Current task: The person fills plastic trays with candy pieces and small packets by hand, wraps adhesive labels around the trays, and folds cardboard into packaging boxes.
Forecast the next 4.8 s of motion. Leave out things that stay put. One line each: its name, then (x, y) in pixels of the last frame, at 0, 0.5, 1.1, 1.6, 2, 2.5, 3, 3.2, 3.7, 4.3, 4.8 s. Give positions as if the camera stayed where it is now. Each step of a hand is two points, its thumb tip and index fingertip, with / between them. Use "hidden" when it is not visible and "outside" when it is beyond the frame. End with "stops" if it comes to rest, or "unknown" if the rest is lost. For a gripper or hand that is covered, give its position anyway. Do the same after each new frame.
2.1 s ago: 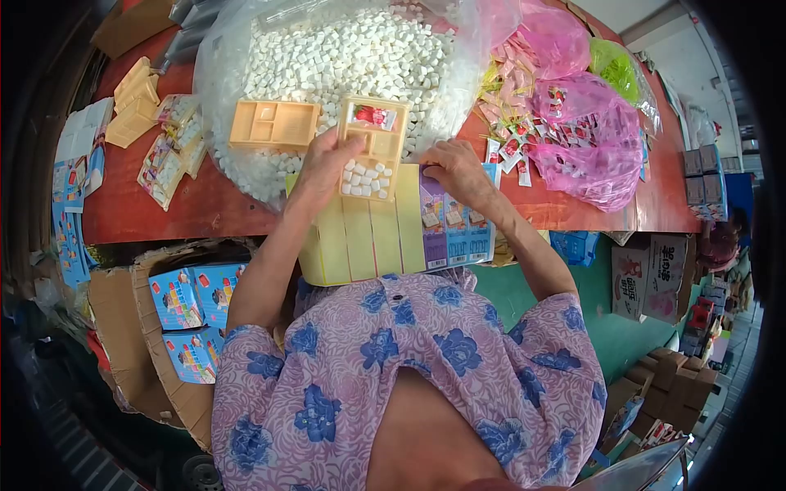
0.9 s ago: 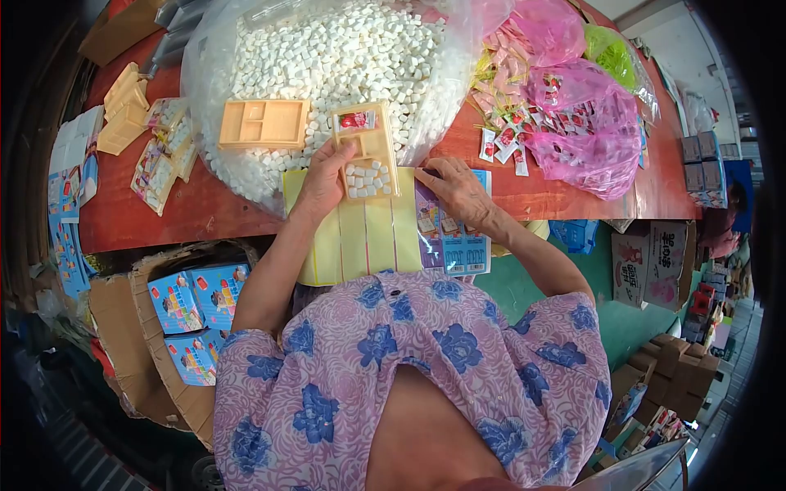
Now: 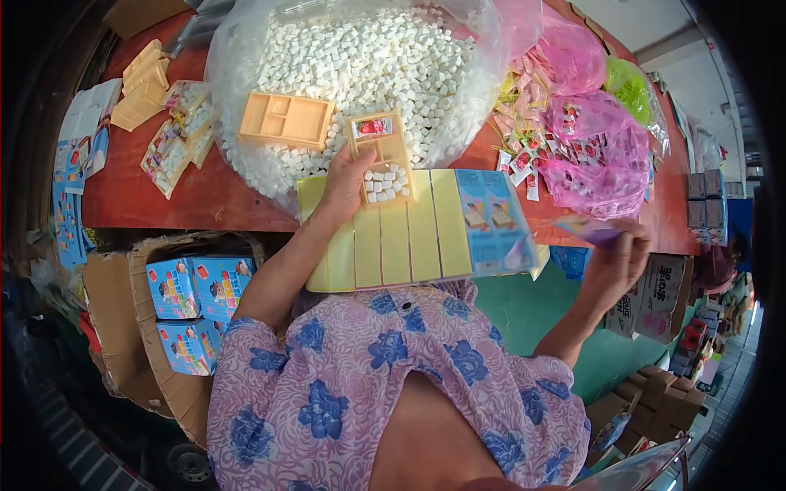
yellow plastic compartment tray: (381, 158) (399, 159) (396, 157) (390, 149) (403, 151) (430, 140) (414, 140) (410, 142) (377, 147) (377, 133) (374, 134)
purple adhesive label: (589, 230) (391, 144) (392, 143) (374, 155) (383, 156) (418, 126) (421, 139) (415, 141) (379, 147) (376, 133) (372, 135)
left hand: (374, 153)/(379, 143) (388, 144)/(396, 136) (391, 157)/(389, 133) (385, 156)/(386, 136) (393, 155)/(397, 139) (391, 143)/(384, 128) (396, 136)/(404, 128) (392, 140)/(403, 133) (375, 139)/(383, 130) (368, 138)/(378, 124) (369, 145)/(377, 130)
right hand: (626, 234)/(630, 230) (459, 122)/(468, 112) (430, 137)/(446, 118) (411, 152)/(415, 139) (417, 158)/(405, 147) (433, 137)/(432, 140) (429, 151)/(427, 147) (419, 155)/(412, 143) (385, 158)/(382, 142) (384, 142)/(386, 123) (379, 134)/(379, 114)

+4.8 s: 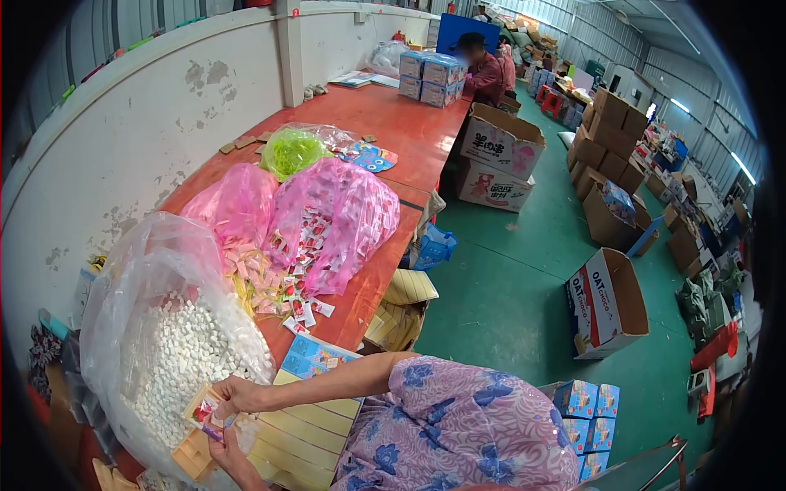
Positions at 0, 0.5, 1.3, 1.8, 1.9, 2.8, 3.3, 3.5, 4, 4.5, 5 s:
yellow plastic compartment tray: (222, 420) (232, 419) (233, 441) (241, 446) (243, 447) (162, 487) stops
purple adhesive label: (217, 426) (225, 418) (228, 438) (235, 446) (239, 453) (155, 485) stops
yellow plastic compartment tray: (195, 453) (195, 453) (195, 453) (195, 453) (195, 453) (195, 453) (190, 448) (187, 443) (184, 407) (184, 400) (184, 396)
left hand: (225, 428)/(220, 417) (233, 430)/(230, 419) (238, 457)/(223, 454) (243, 464)/(231, 463) (245, 465)/(233, 468) (150, 488)/outside (189, 473)/(183, 474) (187, 443)/(185, 439) (185, 408)/(184, 409) (184, 397)/(185, 398) (177, 396)/(174, 390)
right hand: (219, 422)/(209, 413) (212, 396)/(217, 402) (240, 449)/(227, 447) (252, 455)/(234, 457) (254, 455)/(235, 457) (220, 449)/(220, 448) (213, 445)/(211, 443) (219, 440)/(216, 437) (205, 382)/(186, 371) (176, 378)/(173, 367) (182, 374)/(174, 366)

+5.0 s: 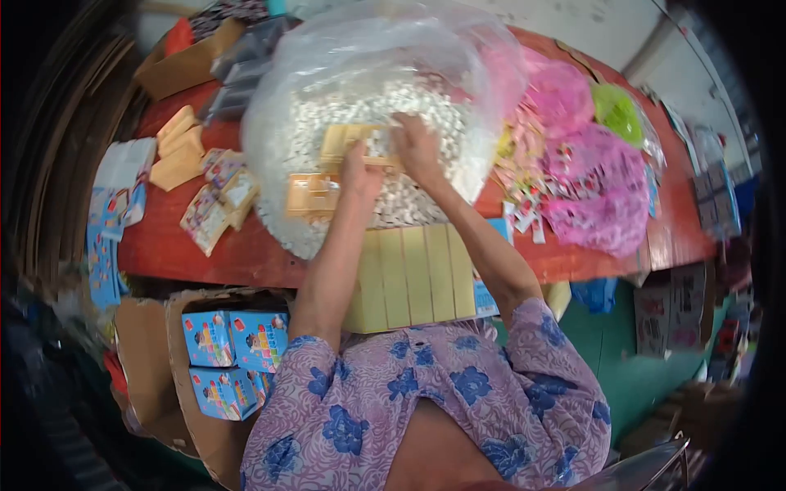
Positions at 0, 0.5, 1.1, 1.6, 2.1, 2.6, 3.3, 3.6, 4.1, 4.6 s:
yellow plastic compartment tray: (362, 145) (371, 162) (378, 172) (380, 176) (379, 180) (393, 187) (412, 202) (408, 201) (403, 201) (391, 199)
red and white sachet: hidden hidden hidden hidden hidden (495, 186) (411, 163) (407, 165) (404, 170) (389, 169)
left hand: (361, 138)/(363, 132) (367, 158)/(368, 149) (372, 166)/(374, 159) (375, 169)/(375, 161) (373, 170)/(372, 163) (384, 179)/(385, 171) (409, 193)/(413, 184) (409, 194)/(413, 182) (404, 192)/(408, 182) (387, 192)/(393, 179)
right hand: (393, 132)/(394, 119) (517, 199)/(528, 203) (528, 182)/(530, 176) (502, 190)/(502, 190) (513, 183)/(515, 175) (502, 195)/(501, 192) (411, 174)/(409, 159) (412, 170)/(409, 158) (409, 171)/(409, 164) (437, 128)/(434, 122)

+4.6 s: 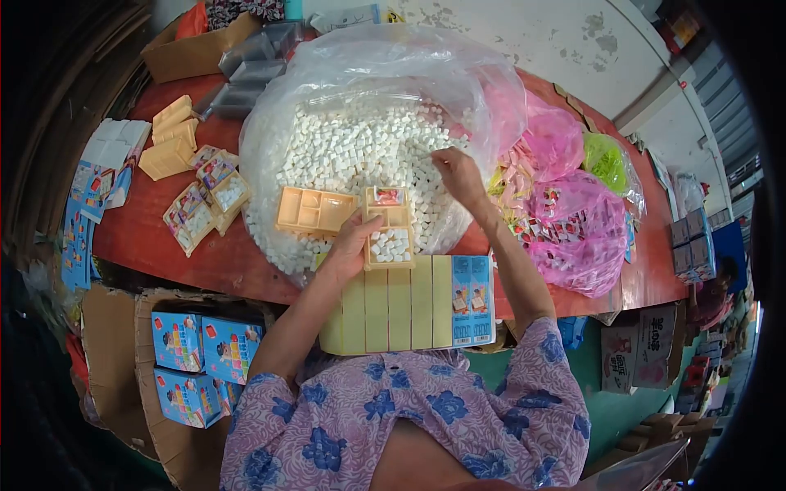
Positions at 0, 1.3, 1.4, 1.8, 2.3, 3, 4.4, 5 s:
yellow plastic compartment tray: (388, 227) (377, 215) (376, 216) (374, 203) (380, 209) (382, 220) (406, 251) (406, 251)
blue adhesive label: (462, 301) (462, 301) (462, 301) (462, 301) (462, 301) (462, 301) (458, 308) (576, 280)
red and white sachet: (387, 196) (371, 187) (371, 186) (366, 177) (369, 180) (373, 189) (402, 223) (402, 221)
clear plastic tray lid: hidden hidden hidden (434, 105) (384, 210) (382, 220) (406, 251) (406, 251)
left hand: (383, 219)/(389, 206) (367, 209)/(374, 198) (367, 207)/(374, 196) (362, 196)/(371, 185) (347, 191)/(377, 182) (377, 218)/(377, 201) (402, 249)/(402, 236) (404, 247)/(404, 231)
right hand: (437, 162)/(435, 155) (432, 120)/(428, 113) (433, 115)/(431, 112) (446, 120)/(446, 120) (412, 212)/(410, 209) (402, 240)/(415, 224) (473, 293)/(473, 285) (608, 271)/(611, 265)

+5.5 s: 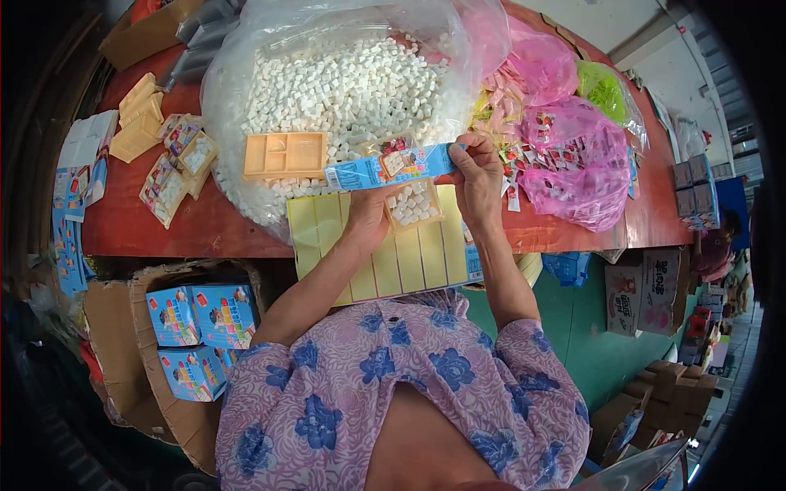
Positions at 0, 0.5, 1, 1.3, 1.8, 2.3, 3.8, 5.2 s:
yellow plastic compartment tray: (408, 184) (402, 182) (400, 184) (400, 185) (395, 179) (401, 182) (418, 234) (169, 163)
blue adhesive label: (392, 167) (397, 171) (390, 181) (392, 180) (381, 184) (383, 193) (407, 227) (162, 151)
red and white sachet: (394, 146) (393, 147) (390, 150) (392, 151) (393, 147) (407, 156) hidden hidden
clear plastic tray lid: (408, 187) (403, 187) (401, 189) (401, 189) (395, 176) (402, 176) hidden (169, 163)
left hand: (400, 178)/(398, 159) (399, 182)/(394, 163) (386, 172)/(391, 162) (394, 181)/(391, 162) (387, 182)/(384, 167) (396, 187)/(395, 166) (366, 228)/(396, 219) (158, 155)/(157, 162)
right hand: (454, 147)/(458, 142) (451, 149)/(453, 145) (451, 149)/(454, 144) (444, 154)/(448, 149) (421, 182)/(426, 168) (413, 190)/(402, 178) (416, 252)/(419, 219) (319, 176)/(318, 177)

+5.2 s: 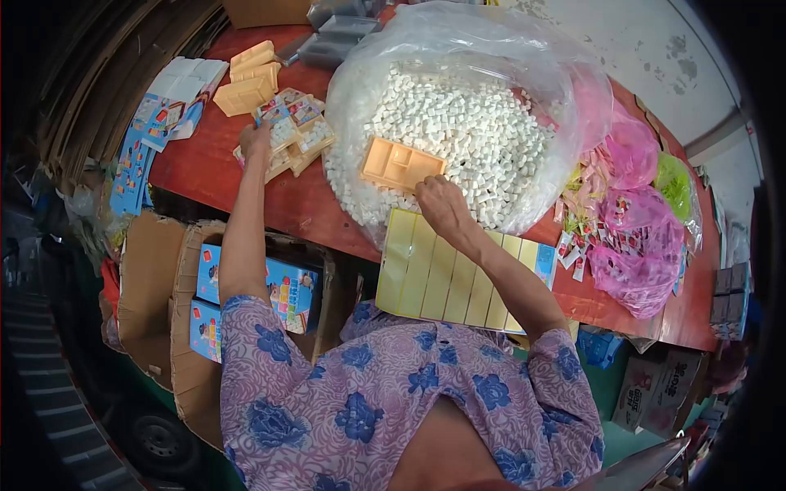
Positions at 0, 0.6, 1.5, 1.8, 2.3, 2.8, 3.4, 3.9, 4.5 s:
yellow plastic compartment tray: (275, 133) (264, 150) stops
yellow plastic compartment tray: (404, 166) (427, 152) (449, 137) (441, 134) (447, 130) (461, 150) (455, 159) stops
blue adhesive label: (271, 119) (261, 137) stops
clear plastic tray lid: (275, 133) (264, 150) stops
left hand: (267, 121)/(262, 127) (429, 161)/(427, 161) (450, 143)/(440, 139) (440, 134)/(452, 135) (443, 130)/(460, 130) (451, 137)/(470, 136) (446, 145)/(463, 146) (438, 142)/(457, 143) (436, 147)/(454, 147)
right hand: (429, 198)/(427, 199) (450, 194)/(453, 189) (487, 124)/(486, 130) (454, 141)/(466, 124) (460, 141)/(468, 122) (466, 135)/(461, 126) (471, 156)/(468, 154) (549, 184)/(550, 184) (560, 236)/(565, 237)

